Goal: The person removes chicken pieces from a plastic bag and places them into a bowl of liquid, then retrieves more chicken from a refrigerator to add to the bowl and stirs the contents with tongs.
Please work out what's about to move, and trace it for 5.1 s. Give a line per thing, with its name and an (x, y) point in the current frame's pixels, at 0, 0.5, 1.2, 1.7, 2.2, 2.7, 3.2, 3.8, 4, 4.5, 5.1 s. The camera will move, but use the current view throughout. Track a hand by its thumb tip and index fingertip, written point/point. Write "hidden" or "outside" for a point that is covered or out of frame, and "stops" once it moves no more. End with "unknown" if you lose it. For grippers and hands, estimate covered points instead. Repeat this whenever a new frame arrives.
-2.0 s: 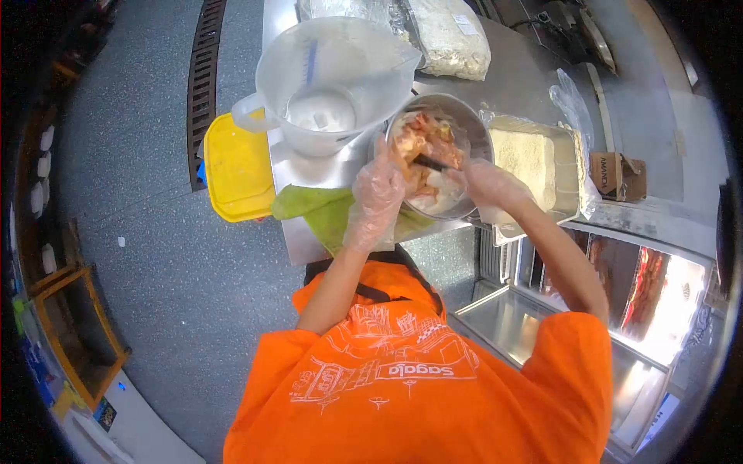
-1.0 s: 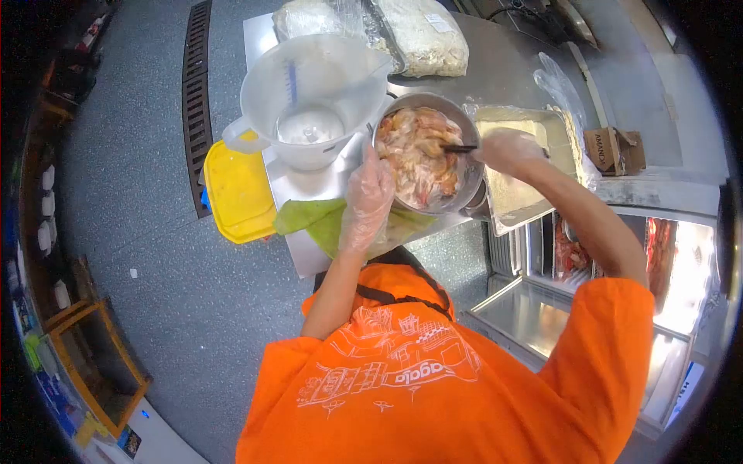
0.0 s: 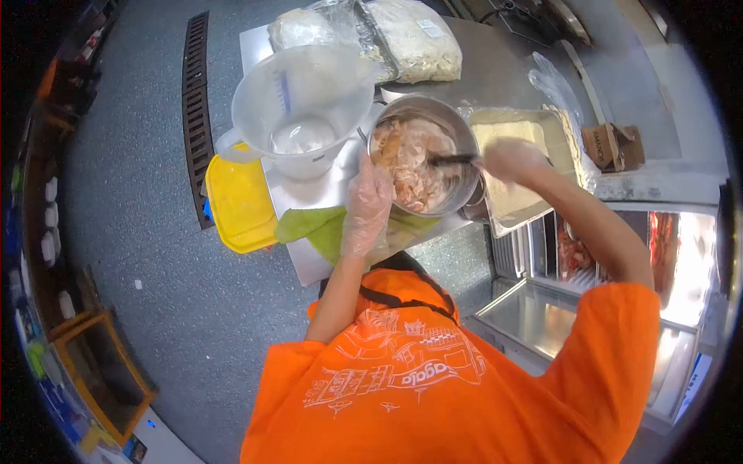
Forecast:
black tongs: (474, 159) (466, 194) (474, 139) (468, 169) (449, 156) (468, 117) (435, 63) (446, 103) (430, 134) (407, 109) (385, 128)
steel pot of chicken pieces: (424, 155) (421, 152) (421, 149) (420, 145) (410, 134) (405, 137) (405, 137) (403, 138) (408, 136) (408, 137) (414, 138)
left hand: (379, 172)/(364, 147) (378, 167)/(360, 142) (379, 165)/(363, 137) (374, 158)/(357, 136) (372, 157)/(350, 131) (452, 132)/(439, 109) (458, 63)/(419, 49) (461, 87)/(449, 91) (436, 92)/(429, 104) (394, 72)/(383, 82) (366, 91)/(364, 97)
right hand: (476, 165)/(495, 170) (467, 185)/(493, 190) (474, 149)/(489, 147) (467, 163)/(492, 168) (445, 156)/(477, 162) (452, 126)/(459, 114) (462, 134)/(469, 140) (457, 139)/(459, 138) (459, 137)/(463, 133) (453, 139)/(460, 133) (455, 141)/(460, 134)

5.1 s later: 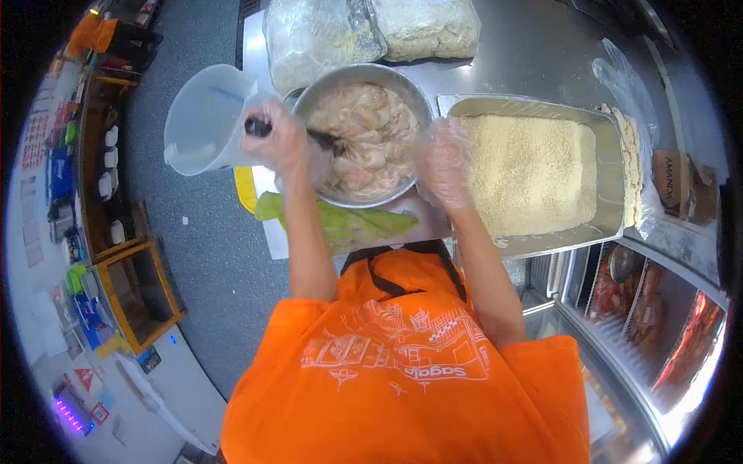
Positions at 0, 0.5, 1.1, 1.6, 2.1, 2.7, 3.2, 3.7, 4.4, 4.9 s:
black tongs: (300, 135) (344, 147) (335, 90) (287, 179) (362, 115) (326, 123) (324, 175) (392, 101) stops
left hand: (275, 98)/(271, 105) (298, 130)/(298, 122) (316, 55)/(314, 59) (270, 155)/(261, 175) (350, 78)/(340, 81) (290, 100)/(295, 101) (288, 115)/(283, 137) (406, 72)/(383, 67) (229, 267)/(229, 266) (201, 305)/(204, 301)
right hand: (422, 139)/(432, 131) (426, 139)/(431, 130) (421, 137)/(431, 129) (422, 136)/(430, 128) (420, 137)/(429, 129) (421, 129)/(431, 126) (437, 144)/(444, 122) (462, 155)/(455, 146) (233, 251)/(230, 236) (184, 301)/(194, 303)

